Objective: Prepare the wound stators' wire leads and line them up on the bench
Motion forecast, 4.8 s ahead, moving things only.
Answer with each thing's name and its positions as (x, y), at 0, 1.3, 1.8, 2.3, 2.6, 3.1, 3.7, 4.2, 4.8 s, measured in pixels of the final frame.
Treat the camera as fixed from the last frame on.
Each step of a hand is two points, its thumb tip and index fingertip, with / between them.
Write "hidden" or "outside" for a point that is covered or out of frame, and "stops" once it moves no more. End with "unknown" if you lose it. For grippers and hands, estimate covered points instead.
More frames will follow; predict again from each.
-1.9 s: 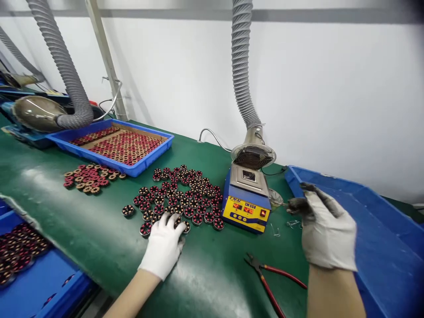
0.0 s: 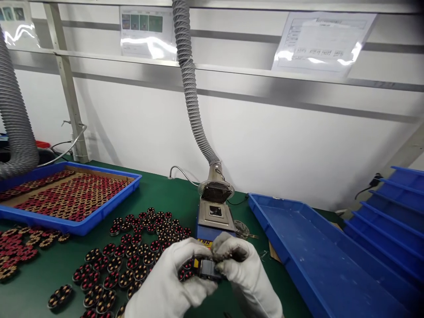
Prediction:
black stator with copper windings: (207, 268) (199, 252) (195, 243) (196, 249) (195, 248) (188, 253) (195, 244) (193, 254) (196, 255)
left hand: (200, 276)/(211, 256) (194, 255)/(201, 249) (189, 253)/(200, 240) (196, 262)/(200, 238) (187, 253)/(196, 244) (181, 248)/(187, 244) (182, 252)/(186, 230) (170, 242)/(177, 233) (170, 249)/(177, 237)
right hand: (213, 270)/(217, 261) (236, 233)/(242, 235) (199, 244)/(199, 227) (210, 245)/(200, 234) (202, 248)/(197, 233) (194, 249)/(192, 230) (209, 242)/(196, 237) (206, 252)/(195, 238) (209, 252)/(201, 237)

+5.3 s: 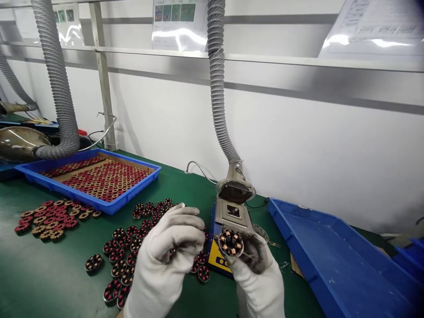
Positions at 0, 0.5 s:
left hand: (194, 237)/(206, 241) (202, 229)/(202, 219)
right hand: (225, 251)/(239, 234) (218, 259)/(240, 262)

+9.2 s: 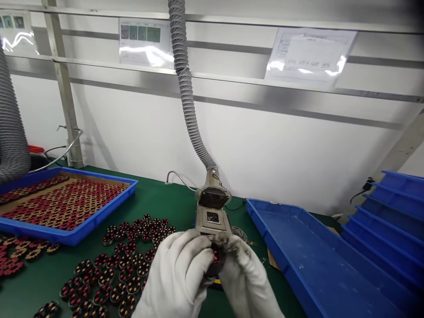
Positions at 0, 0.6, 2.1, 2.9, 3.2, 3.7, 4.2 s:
black stator with red windings: (213, 259) (208, 281) (202, 278) (197, 270) (200, 269) (198, 265) (195, 254)
left hand: (197, 269)/(212, 253) (196, 285)/(208, 266) (215, 292)/(206, 274) (203, 280)/(208, 264) (206, 284)/(210, 248) (201, 274)/(206, 248) (194, 272)/(201, 237)
right hand: (231, 242)/(226, 246) (208, 271)/(214, 269) (209, 269)/(216, 269) (213, 250)/(218, 251) (216, 252)/(219, 255) (236, 241)/(228, 240) (205, 258)/(198, 240)

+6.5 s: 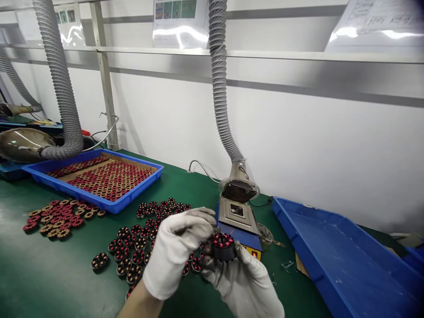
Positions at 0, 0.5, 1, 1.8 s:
black stator with red windings: (223, 246) (228, 246) (232, 243) (227, 249)
left hand: (205, 230)/(212, 230) (197, 233)/(205, 226) (214, 238)/(217, 217) (210, 236)/(208, 218)
right hand: (239, 245)/(224, 235) (242, 250)/(232, 233) (222, 250)/(241, 234) (218, 254)/(240, 249)

